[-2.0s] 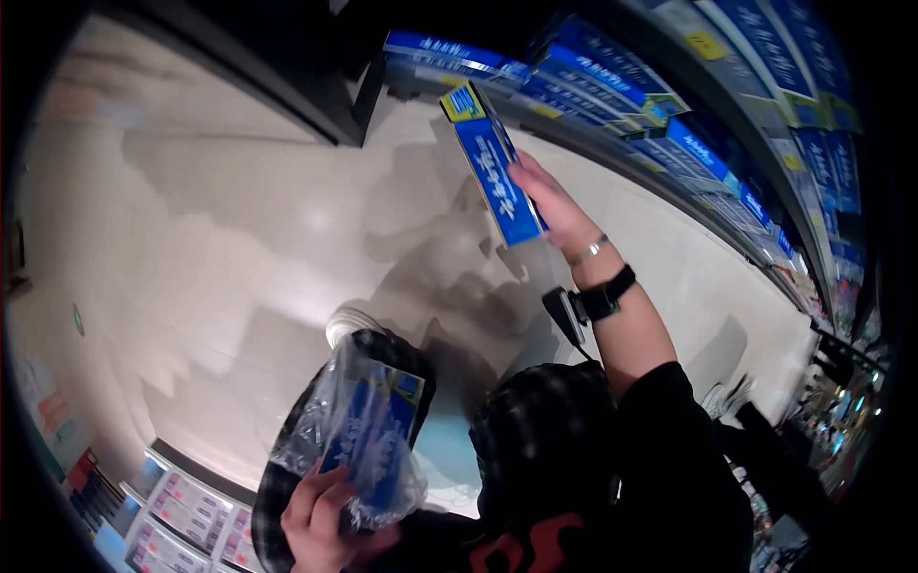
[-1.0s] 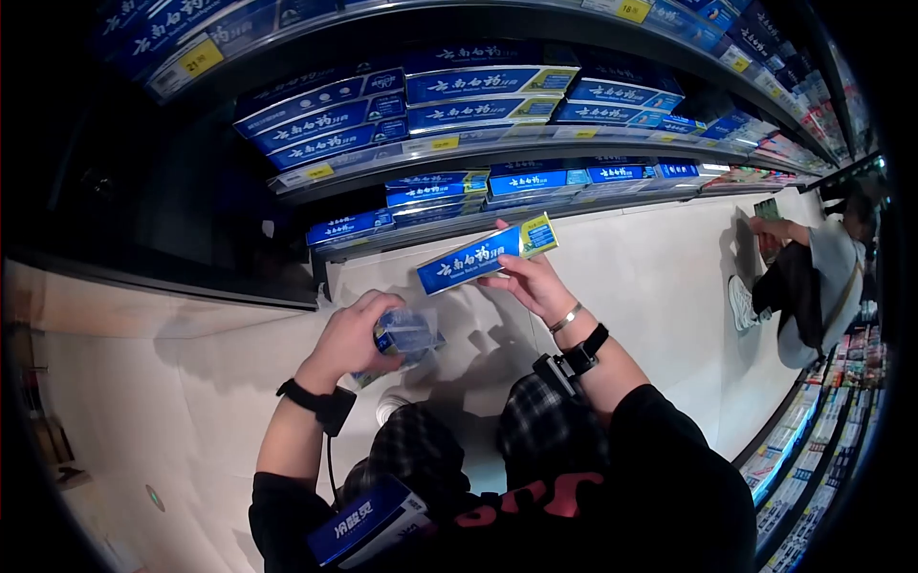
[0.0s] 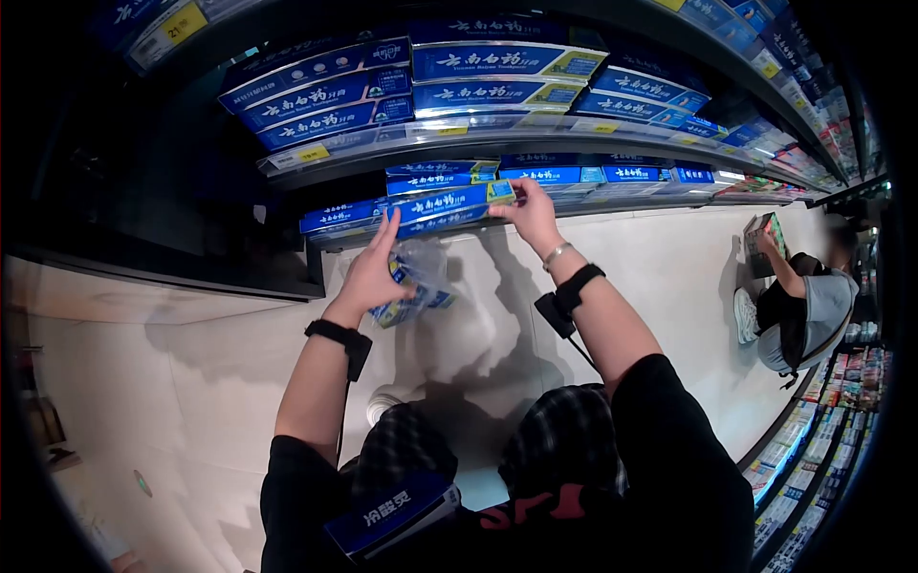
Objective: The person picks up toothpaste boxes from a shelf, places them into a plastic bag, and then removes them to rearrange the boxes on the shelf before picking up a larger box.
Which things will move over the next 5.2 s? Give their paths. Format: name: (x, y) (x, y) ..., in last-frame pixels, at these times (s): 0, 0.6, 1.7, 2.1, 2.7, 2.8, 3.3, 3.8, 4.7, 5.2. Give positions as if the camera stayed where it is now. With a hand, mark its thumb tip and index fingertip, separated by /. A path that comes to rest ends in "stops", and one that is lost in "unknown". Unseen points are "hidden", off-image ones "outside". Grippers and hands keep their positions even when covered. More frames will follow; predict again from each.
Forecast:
blue toothpaste box: (450, 206) (444, 183) (428, 158) (431, 164) (415, 168) (415, 168) (415, 168) (415, 168) hidden hidden
clear plastic bag of toothpaste boxes: (413, 275) (420, 244) (379, 322) (387, 311) (393, 332) (393, 339) stops
pair of blue toothpaste boxes: hidden hidden hidden hidden (460, 246) (456, 295) (409, 327) (383, 323) (368, 313) (358, 295)
blue toothpaste box: hidden hidden hidden hidden hidden (427, 208) (427, 208) (424, 204) (414, 175) hidden
left hand: (410, 289)/(397, 208) (418, 258)/(396, 182) (374, 339)/(349, 292) (380, 331)/(356, 282) (377, 338)/(360, 317) (373, 348)/(353, 323) (416, 345)/(407, 301) (389, 340)/(376, 303) (378, 330)/(362, 289) (356, 297)/(357, 275)
right hand: (489, 211)/(506, 188) (479, 185)/(497, 159) (461, 158)/(474, 123) (472, 172)/(477, 158) (484, 280)/(491, 241) (486, 315)/(481, 278) (436, 334)/(419, 294) (428, 220)/(431, 195) (417, 193)/(424, 173) (411, 367)/(389, 347)

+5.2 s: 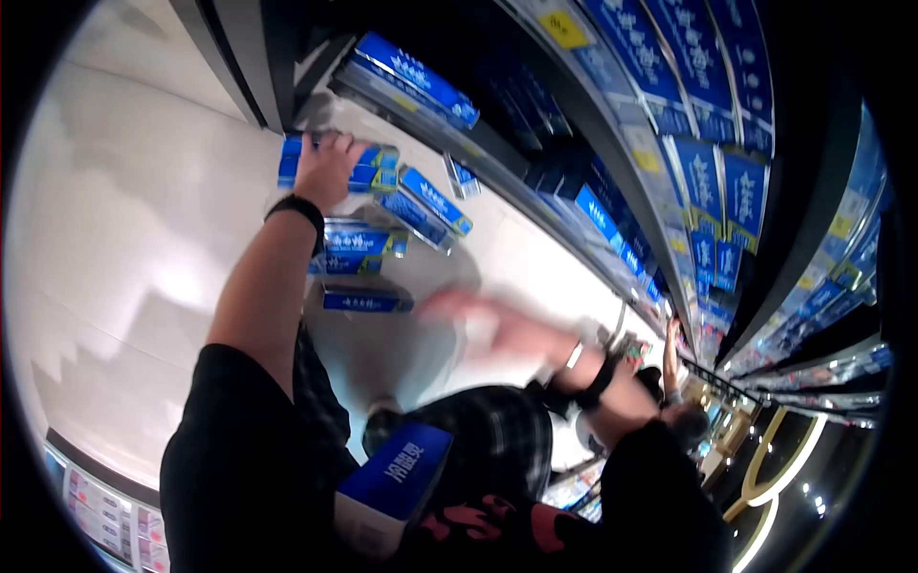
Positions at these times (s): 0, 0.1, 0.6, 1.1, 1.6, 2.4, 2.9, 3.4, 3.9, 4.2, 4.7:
large blue and white box: (393, 484) (389, 478) (455, 430) (448, 302) (391, 343) (312, 350) stops
blue toothpaste box: hidden hidden hidden (500, 98) (500, 98) (500, 98) (500, 98) (500, 98) (500, 98) (500, 98) (482, 88)
left hand: (343, 168)/(363, 143) (340, 180)/(355, 162) (381, 308)/(386, 276) (442, 463)/(408, 453) (391, 399)/(381, 378) (455, 294)/(446, 275) (565, 152)/(566, 147) (564, 130)/(563, 124) (568, 118)/(568, 116) (558, 139)/(554, 140) (516, 115)/(480, 111)
right hand: (454, 367)/(423, 317) (427, 475)/(346, 413) (504, 408)/(430, 371) (485, 271)/(459, 266) (510, 307)/(490, 287) (625, 168)/(633, 152) (626, 170)/(632, 153) (620, 175)/(628, 157) (621, 177)/(633, 159) (624, 177)/(632, 166) (621, 189)/(622, 173)

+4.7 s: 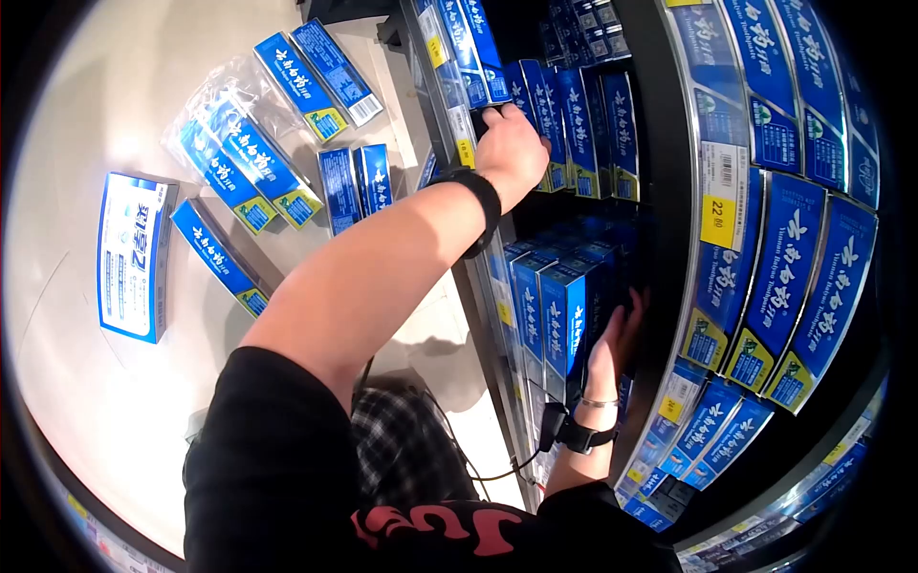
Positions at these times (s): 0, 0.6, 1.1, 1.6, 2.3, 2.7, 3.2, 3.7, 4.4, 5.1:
blue toothpaste box: (374, 180) (374, 180) (374, 180) (410, 203) (403, 195) (380, 200) outside outside (554, 148) (530, 147)
blue toothpaste box: (429, 169) (429, 169) (429, 169) (429, 169) (436, 161) (449, 217) hidden hidden (367, 174) (379, 75)
blue toothpaste box: (522, 107) (553, 140) (564, 147) (564, 147) hidden hidden hidden hidden hidden hidden
left hand: (546, 143)/(507, 118) (571, 166)/(535, 122) (335, 259)/(347, 232) (132, 215)/(128, 198) (97, 205)/(55, 239) (103, 209)/(104, 219) (67, 182)/(73, 163) outside (394, 99)/(410, 120) (391, 28)/(395, 52)
right hand: (622, 309)/(629, 292) (603, 305)/(620, 285) (524, 340)/(527, 324) (392, 242)/(414, 241) (384, 228)/(419, 216) (366, 247)/(400, 225) outside outside (555, 191)/(592, 176) (564, 120)/(571, 110)

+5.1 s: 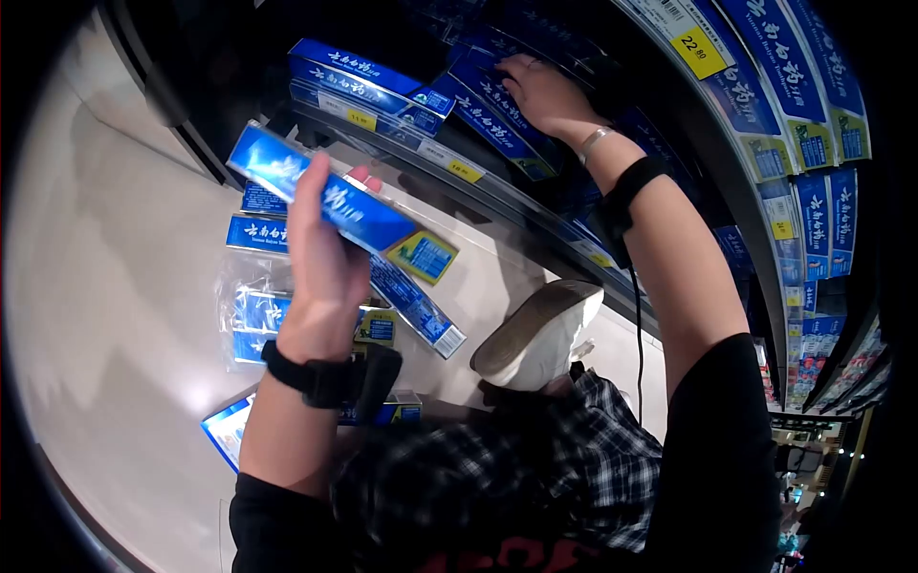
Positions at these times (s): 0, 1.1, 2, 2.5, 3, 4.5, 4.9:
blue toothpaste box: (502, 122) (485, 116) (485, 111) (524, 91) stops
blue toothpaste box: (344, 203) (277, 276) (279, 279) (279, 285) (419, 214) (582, 45) hidden
left hand: (312, 155)/(334, 162) (233, 260)/(278, 246) (233, 264)/(280, 247) (225, 265)/(281, 232) (369, 174)/(419, 168) (436, 188)/(453, 186) (434, 203)/(452, 203)
right hand: (505, 79)/(501, 65) (500, 66)/(491, 55) (521, 111)/(555, 95) (585, 101)/(603, 69) (578, 30)/(593, 18) (595, 80)/(626, 49) (592, 62)/(624, 34)

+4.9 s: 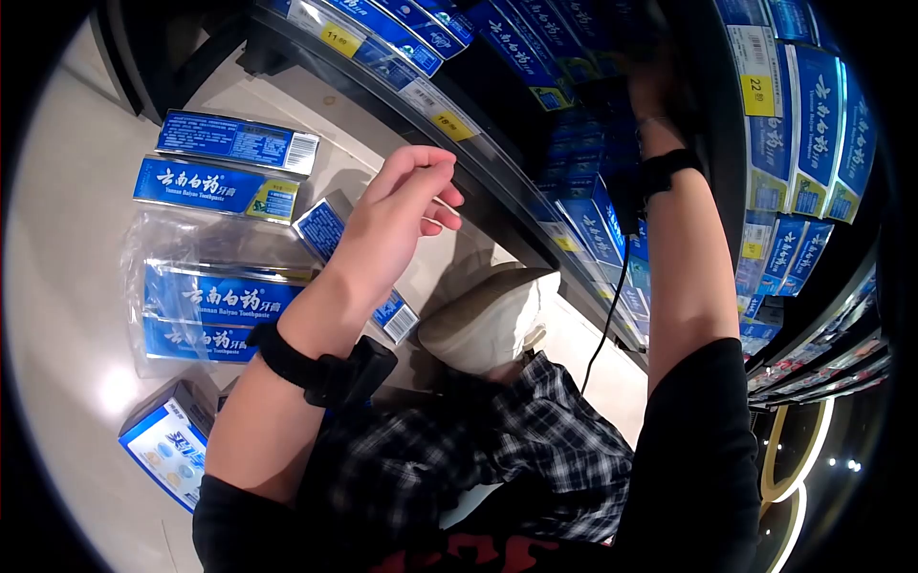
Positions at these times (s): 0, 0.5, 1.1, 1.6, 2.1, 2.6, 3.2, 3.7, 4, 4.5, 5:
clear plastic bag of toothpaste boxes: (215, 305) (215, 305) (215, 305) (192, 330) (225, 322) (229, 301) stops
large blue and white box: (169, 447) (169, 447) (169, 447) (169, 447) (169, 447) (218, 489) (140, 416) (104, 394) stops
blue toothpaste box: (310, 409) (310, 409) (310, 409) (310, 409) (310, 409) (310, 409) (329, 409) (423, 530) (316, 550) (286, 488) (361, 528)
blue toothpaste box: (354, 272) (354, 272) (354, 272) (354, 272) (354, 272) (354, 272) (354, 272) (354, 272) (379, 306) (469, 345) (443, 431)
left hand: (442, 161)/(454, 164) (445, 177)/(463, 171) (364, 154)/(397, 143) (287, 339)/(303, 284) (261, 317)/(273, 256) (231, 466)/(179, 421) (135, 479)/(116, 433) outside/(243, 490) outside/(289, 529) (244, 542)/(263, 422) (372, 551)/(364, 458)
right hand: (609, 48)/(648, 32) (603, 38)/(635, 23) (608, 57)/(635, 50) (683, 424)/(682, 417) (739, 508)/(745, 497) (702, 477)/(692, 469) (395, 419)/(393, 384) (534, 472)/(473, 491) (394, 347)/(406, 280) (546, 366)/(481, 373) (563, 436)/(497, 420)

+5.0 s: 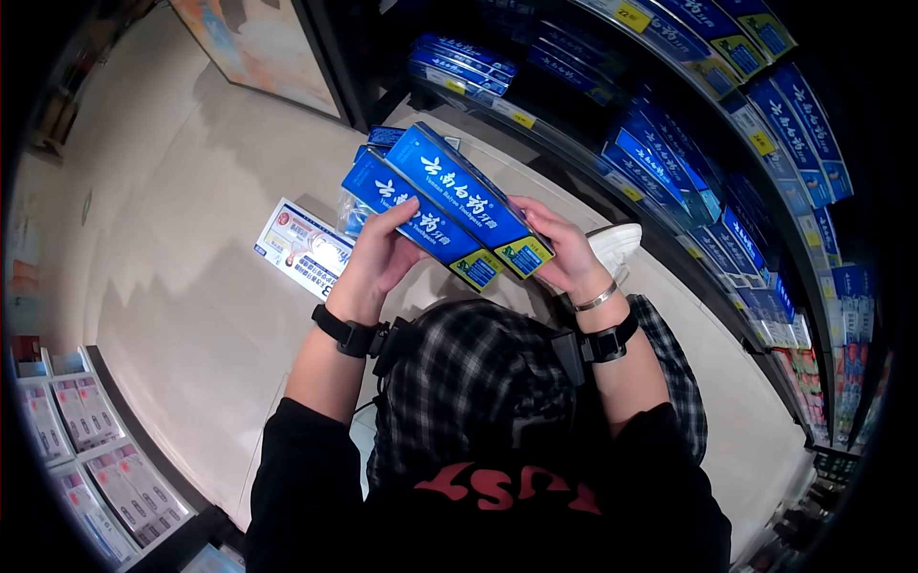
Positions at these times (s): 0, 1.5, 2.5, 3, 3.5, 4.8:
blue toothpaste box: (419, 222) (481, 138) (505, 129) (502, 125) (513, 127) (500, 100)
blue toothpaste box: (470, 199) (536, 104) (621, 18) hidden hidden hidden
left hand: (414, 199)/(431, 187) (484, 107)/(494, 104) (522, 122)/(534, 122) (525, 118)/(531, 118) (530, 125)/(539, 119) (514, 89)/(520, 86)
right hand: (531, 209)/(498, 202) (560, 145)/(560, 120) (632, 29)/(637, 29) (617, 28)/(615, 18) (641, 50)/(649, 42) (542, 156)/(557, 110)

